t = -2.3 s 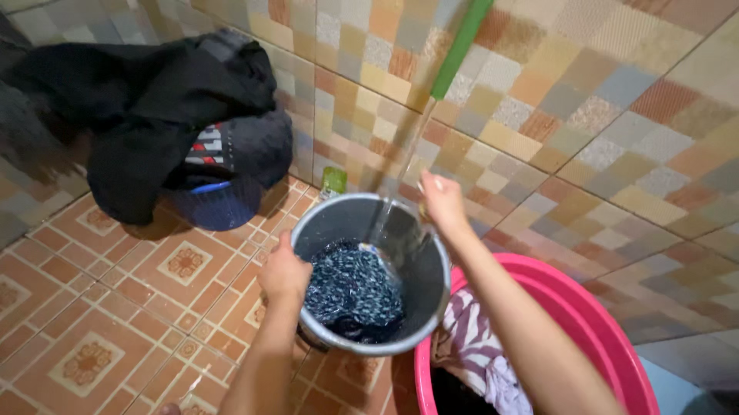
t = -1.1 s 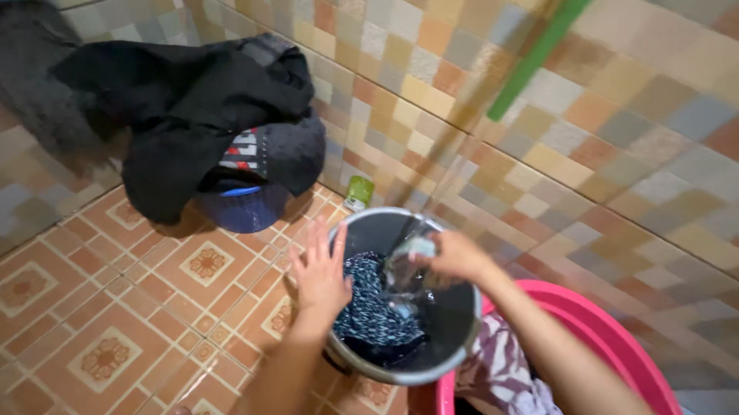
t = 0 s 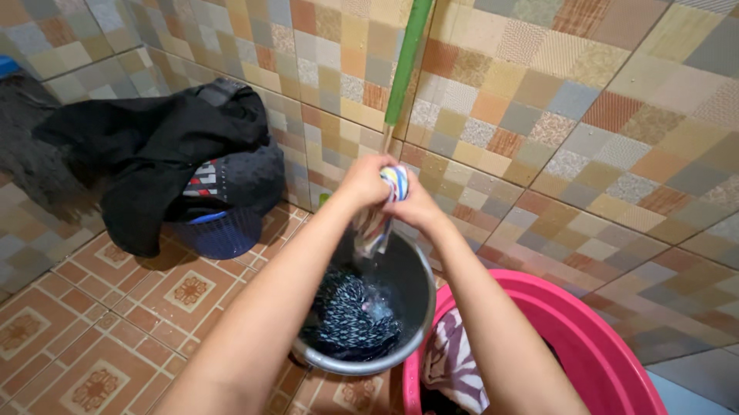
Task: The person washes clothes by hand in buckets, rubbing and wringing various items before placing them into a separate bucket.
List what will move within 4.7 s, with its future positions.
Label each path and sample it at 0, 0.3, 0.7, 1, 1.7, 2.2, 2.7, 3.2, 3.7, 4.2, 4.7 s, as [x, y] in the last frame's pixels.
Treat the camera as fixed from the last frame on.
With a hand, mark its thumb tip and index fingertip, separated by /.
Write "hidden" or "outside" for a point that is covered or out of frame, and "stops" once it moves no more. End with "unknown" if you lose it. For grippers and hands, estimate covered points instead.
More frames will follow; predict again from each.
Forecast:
small multicolored striped cloth: [385, 202] [376, 184] [361, 219] [356, 211] [355, 215] [340, 232] [481, 254] [527, 349] stops
left hand: [388, 183]/[395, 169] [354, 165]/[346, 145] [324, 214]/[367, 213] [345, 196]/[368, 193] [319, 219]/[365, 219] [342, 212]/[358, 212] [324, 233]/[344, 248] [353, 221]/[349, 219] [319, 233]/[315, 224] [324, 246]/[320, 230] [304, 293]/[277, 261]
right hand: [382, 206]/[389, 172] [377, 195]/[377, 184] [349, 224]/[360, 213] [336, 216]/[336, 190] [338, 204]/[344, 189] [317, 227]/[324, 232] [440, 228]/[459, 242] outside outside outside outside

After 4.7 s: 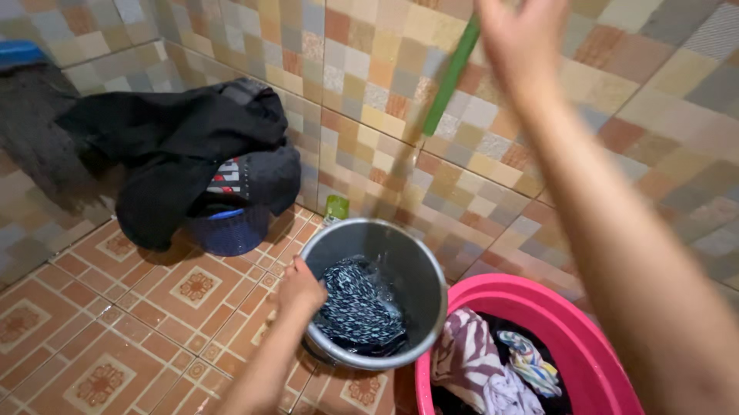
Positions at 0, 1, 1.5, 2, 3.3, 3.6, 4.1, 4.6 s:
black and blue patterned garment: [357, 305] [350, 270] [367, 290] [425, 222] [411, 233] [428, 237] [402, 250] [438, 248]
left hand: [318, 287]/[293, 255] [304, 276]/[294, 240] [308, 280]/[295, 241] [404, 272]/[364, 215] [348, 250]/[329, 240] [395, 310]/[331, 234] [347, 232]/[332, 214] [404, 249]/[376, 193]
right hand: [505, 4]/outside [368, 308]/[350, 275] [377, 321]/[384, 314] [430, 210]/[420, 194] [429, 191]/[419, 189] [429, 185]/[417, 185] [430, 274]/[413, 224] [389, 234]/[404, 205]

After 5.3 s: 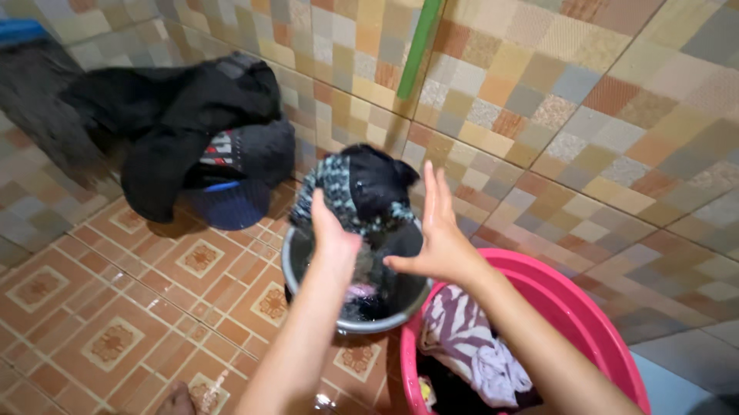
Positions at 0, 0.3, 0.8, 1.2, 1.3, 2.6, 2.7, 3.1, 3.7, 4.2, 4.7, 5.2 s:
black and blue patterned garment: [356, 191] [373, 192] [376, 188] [369, 189] [377, 179] [393, 191] [386, 186] [399, 217] [465, 340] stops
pink floral and gray cloth bunch: [361, 290] [361, 290] [361, 290] [361, 290] [361, 290] [361, 290] [361, 290] [361, 290] [361, 290] [350, 307] [378, 186] [390, 159]
left hand: [323, 187]/[351, 173] [362, 184]/[370, 175] [385, 178]/[391, 171] [359, 162]/[349, 160] [380, 159]/[374, 151] [387, 182]/[391, 160] [386, 181]/[380, 152] [390, 189]/[405, 190] [301, 262]/[283, 224] [302, 258]/[283, 223] [349, 230]/[354, 226] [337, 238]/[387, 234]
right hand: [394, 255]/[425, 173] [384, 216]/[411, 156] [383, 234]/[377, 227] [353, 241]/[429, 175] [363, 218]/[432, 157] [406, 241]/[428, 187] [404, 240]/[426, 187] [402, 262]/[411, 225] [403, 275]/[394, 257] [343, 311]/[341, 305] [393, 166]/[386, 170] [419, 127]/[396, 125]

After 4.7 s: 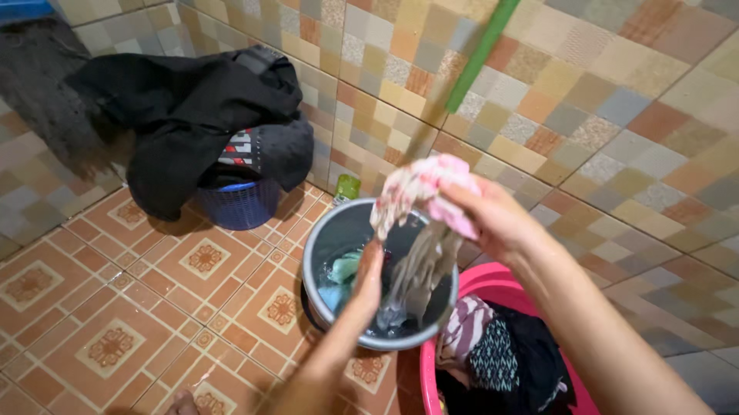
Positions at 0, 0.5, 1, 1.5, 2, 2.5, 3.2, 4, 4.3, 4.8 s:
gray plastic bucket: [380, 273] [380, 273] [380, 273] [380, 273] [380, 273] [380, 273] [386, 270] [375, 250] stops
pink floral and gray cloth bunch: [425, 202] [431, 172] [390, 225] [399, 216] [394, 223] [387, 207] [554, 284] [504, 340] stops
light blue, mint and gray cloth bunch: [339, 280] [339, 280] [339, 280] [339, 280] [339, 280] [339, 280] [339, 280] [350, 288] [356, 257] [371, 278]
left hand: [379, 241]/[378, 235] [363, 248]/[412, 244] [365, 204]/[387, 198] [367, 173]/[408, 187] [393, 195]/[410, 199] [377, 176]/[410, 188] [329, 256]/[308, 217] [314, 250]/[306, 215] stops
right hand: [442, 183]/[429, 184] [477, 145]/[447, 140] [441, 198]/[426, 194] [407, 204]/[405, 182] [390, 204]/[396, 193] [378, 190]/[388, 201] [515, 256]/[515, 260] [363, 331]/[354, 317] [390, 269]/[379, 258] [354, 322]/[357, 306]

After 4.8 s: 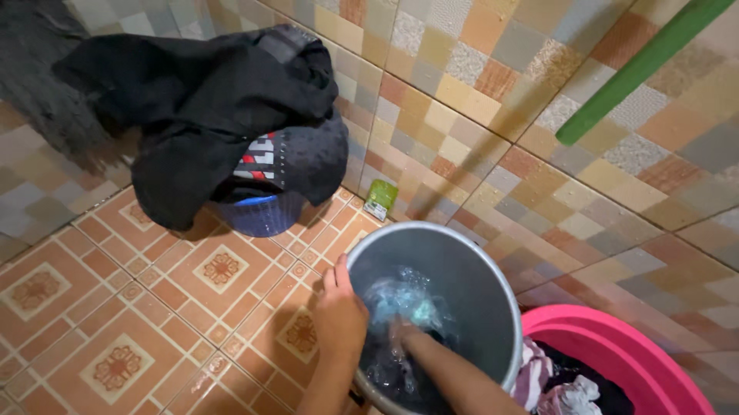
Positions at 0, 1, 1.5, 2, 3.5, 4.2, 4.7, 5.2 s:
gray plastic bucket: [432, 319] [467, 382] [467, 382] [467, 382] [467, 382] [467, 382] [467, 382] [431, 333]
light blue, mint and gray cloth bunch: [406, 314] [453, 312] [453, 282] [454, 287] [511, 280] [554, 277] [533, 275] [712, 347]
left hand: [351, 296]/[339, 256] [371, 263]/[432, 252] [404, 246]/[442, 239] [416, 238]/[435, 238] [510, 240]/[459, 195] [592, 275]/[542, 216] [525, 238]/[507, 221] [384, 290]/[359, 262]
right hand: [385, 358]/[386, 337] [458, 308]/[446, 281] [440, 296]/[456, 254] [461, 273]/[475, 234] [528, 216]/[501, 222] [550, 220]/[509, 213] [551, 227]/[514, 218] [738, 274]/[694, 275]

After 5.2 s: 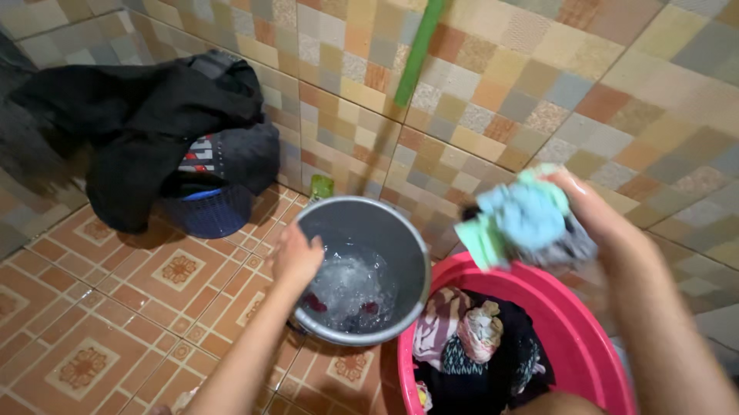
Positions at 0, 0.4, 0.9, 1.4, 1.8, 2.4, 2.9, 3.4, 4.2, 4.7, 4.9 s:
gray plastic bucket: [357, 271] [357, 268] [355, 263] [362, 270] [353, 266] [353, 266] [353, 266] [353, 266] [355, 265] [332, 283] [316, 298]
light blue, mint and gray cloth bunch: [525, 222] [480, 355] stops
gray and red socks: [342, 307] [342, 307] [326, 313] [332, 314] [373, 217] hidden hidden hidden [523, 381] stops
left hand: [316, 241]/[295, 224] [288, 255]/[282, 219] [286, 245]/[280, 217] [297, 246]/[288, 220] [316, 209]/[339, 216] [343, 174]/[390, 180] [336, 179]/[378, 190] [338, 184]/[375, 203] [305, 287]/[288, 287] [272, 302]/[254, 310] [257, 275]/[240, 291]
right hand: [547, 178]/[527, 188] [421, 295]/[411, 283] [325, 340]/[317, 327] [326, 305]/[320, 306] [369, 204]/[368, 203] [342, 185]/[352, 190] [345, 196]/[352, 200] [373, 188]/[379, 191] [350, 349]/[368, 327] [332, 355]/[353, 342] [317, 337]/[337, 328]

